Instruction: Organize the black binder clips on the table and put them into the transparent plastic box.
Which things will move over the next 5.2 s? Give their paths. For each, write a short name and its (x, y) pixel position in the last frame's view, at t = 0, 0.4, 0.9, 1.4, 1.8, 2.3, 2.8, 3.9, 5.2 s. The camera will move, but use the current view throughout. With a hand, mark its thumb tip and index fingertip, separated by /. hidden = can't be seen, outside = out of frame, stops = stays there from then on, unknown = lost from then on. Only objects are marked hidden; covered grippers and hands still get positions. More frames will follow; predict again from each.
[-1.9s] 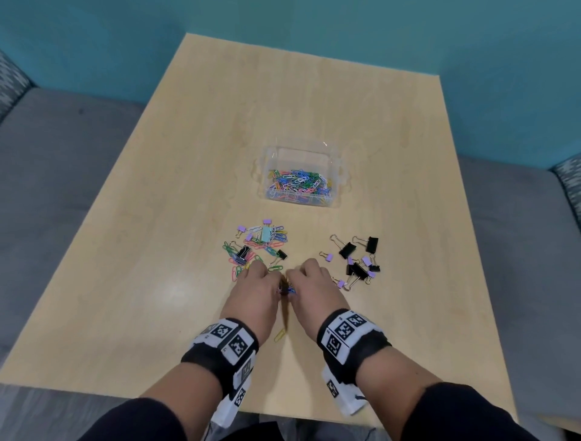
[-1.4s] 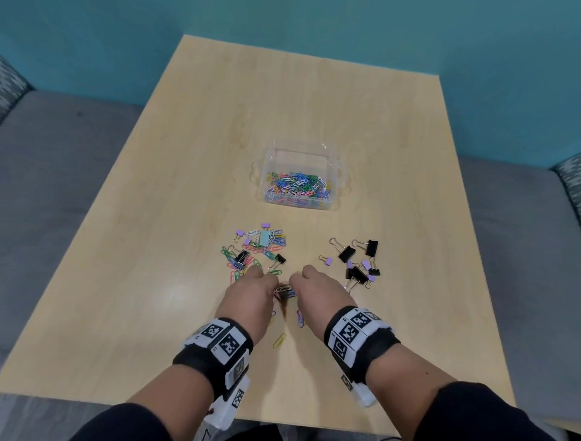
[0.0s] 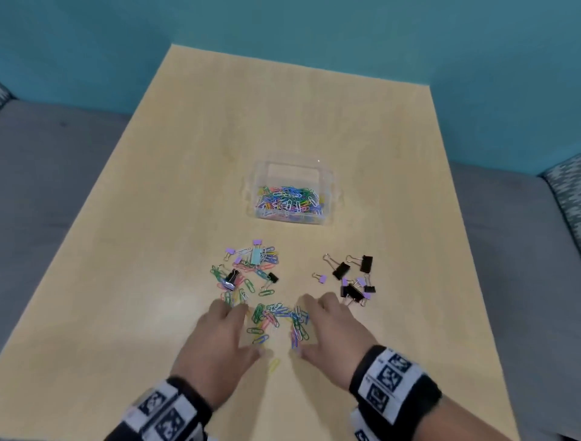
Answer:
small black binder clip: (272, 277) (272, 277) (272, 277) (272, 277) (272, 277) (272, 277) (272, 277) (276, 283) (311, 285)
bunch of colored paper clips: (279, 320) (278, 313) (280, 313) (278, 291) (294, 185) hidden hidden hidden hidden
pile of colored paper clips: hidden hidden hidden hidden hidden (267, 330) (263, 334) (270, 330) (246, 333)
left hand: (263, 353)/(249, 312) (272, 333)/(273, 311) (258, 318)/(259, 319) (257, 303)/(256, 303) (281, 189)/(282, 185) (214, 292)/(213, 273) (254, 357)/(254, 323) (249, 357)/(250, 328) (231, 318)/(229, 311)
right hand: (298, 348)/(301, 304) (293, 328)/(285, 310) (299, 316)/(295, 314) (300, 294)/(301, 299) (308, 189)/(307, 190) (292, 308)/(284, 277) (269, 349)/(274, 302) (299, 321)/(275, 281) (278, 355)/(258, 323)

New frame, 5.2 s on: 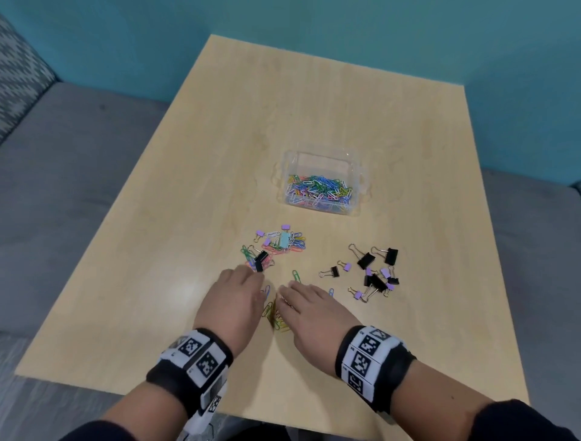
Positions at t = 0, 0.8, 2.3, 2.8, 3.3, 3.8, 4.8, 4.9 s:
black binder clip: (261, 257) hidden (296, 244) (341, 260) stops
light teal binder clip: (284, 239) (284, 239) hidden (282, 240) (279, 245) (267, 241) (317, 257) (317, 257)
pile of colored paper clips: (274, 309) (285, 306) stops
left hand: (260, 294)/(258, 288) (292, 256)/(286, 259) (307, 249)/(294, 247) (279, 247)/(277, 230) (275, 251)/(275, 241) (263, 251)/(267, 236) (246, 273)/(261, 257) (246, 275)/(263, 252)
right hand: (302, 334)/(284, 303) (301, 357)/(300, 317) (310, 343)/(305, 308) (311, 353)/(307, 315) (315, 353)/(306, 317) (315, 353)/(307, 317) (307, 309)/(302, 288) (297, 295)/(293, 263)

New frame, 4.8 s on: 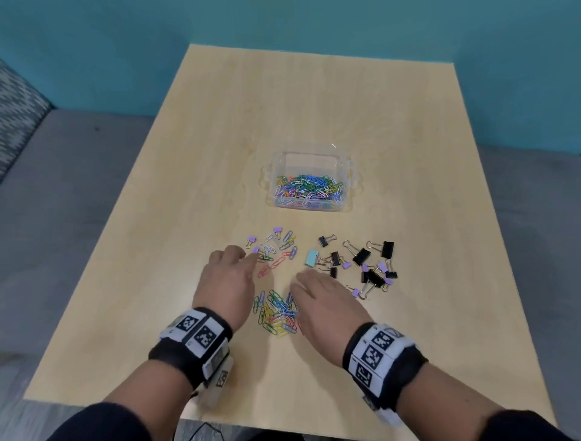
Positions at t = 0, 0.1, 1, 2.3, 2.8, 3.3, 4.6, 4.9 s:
pile of colored paper clips: (276, 312) (276, 312) (273, 314) hidden hidden hidden (283, 297) (288, 300)
left hand: (239, 281)/(253, 263) (239, 283)/(254, 259) (254, 299)/(264, 280) unknown
right hand: (302, 313)/(296, 291) (292, 299)/(285, 267) (289, 306)/(274, 267) unknown

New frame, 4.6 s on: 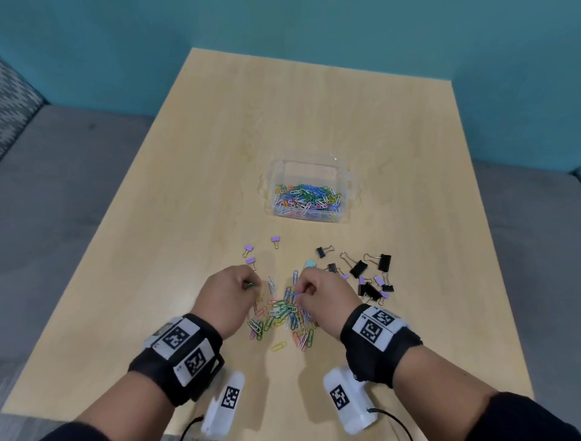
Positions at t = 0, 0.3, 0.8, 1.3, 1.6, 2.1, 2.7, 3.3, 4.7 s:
pile of colored paper clips: (280, 309) (285, 312) (285, 312) (275, 317) (280, 327) (275, 311) (282, 308) (305, 189) hidden
left hand: (255, 289)/(259, 293) (272, 208)/(277, 209) (251, 236)/(257, 227) (260, 315)/(266, 293) (240, 341)/(234, 302) (269, 318)/(271, 309) (260, 299)/(262, 306) (289, 189)/(292, 190) (270, 316)/(269, 291)
right hand: (302, 298)/(301, 299) (318, 219)/(319, 215) (322, 250)/(315, 241) (292, 319)/(283, 280) (311, 354)/(308, 311) (291, 322)/(283, 313) (296, 305)/(302, 307) (318, 189)/(323, 191) (284, 318)/(279, 298)

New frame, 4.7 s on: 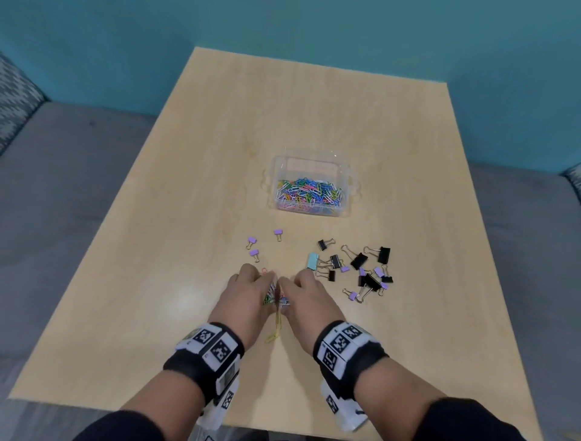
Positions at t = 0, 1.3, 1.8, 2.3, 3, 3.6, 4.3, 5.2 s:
small bunch of colored paper clips: (276, 296) (285, 291) (285, 291) (274, 307) (277, 303) (282, 294) (292, 295) (288, 295)
left hand: (273, 306)/(272, 281) (268, 212)/(276, 207) (248, 224)/(262, 220) (248, 320)/(262, 295) (268, 308)/(266, 299) (261, 293)/(263, 294) (259, 297)/(272, 293) (250, 304)/(276, 286)
right hand: (287, 307)/(283, 288) (335, 208)/(331, 213) (339, 243)/(328, 242) (298, 306)/(278, 275) (293, 307)/(291, 303) (302, 294)/(298, 294) (324, 239)/(323, 242) (313, 295)/(299, 284)

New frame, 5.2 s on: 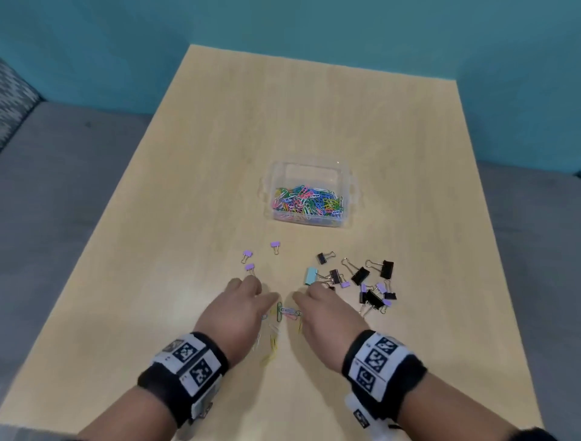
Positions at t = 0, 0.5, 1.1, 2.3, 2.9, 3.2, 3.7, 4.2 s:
small bunch of colored paper clips: (284, 315) (278, 332) (271, 306) (315, 189) hidden hidden hidden hidden
green and yellow paper clips: hidden hidden hidden (255, 335) (254, 332) (257, 332) (257, 322) (258, 322)
left hand: (245, 323)/(272, 304) (272, 367)/(258, 324) (251, 319)/(260, 318) (292, 192)/(298, 188) (254, 339)/(244, 345) (253, 337)/(252, 327) (247, 321)/(249, 317) (239, 319)/(251, 318)
right hand: (310, 315)/(297, 303) (295, 348)/(298, 315) (296, 320)/(282, 310) (336, 190)/(331, 191) (309, 329)/(288, 318) (297, 320)/(293, 315) (298, 318)/(297, 316) (303, 318)/(291, 318)

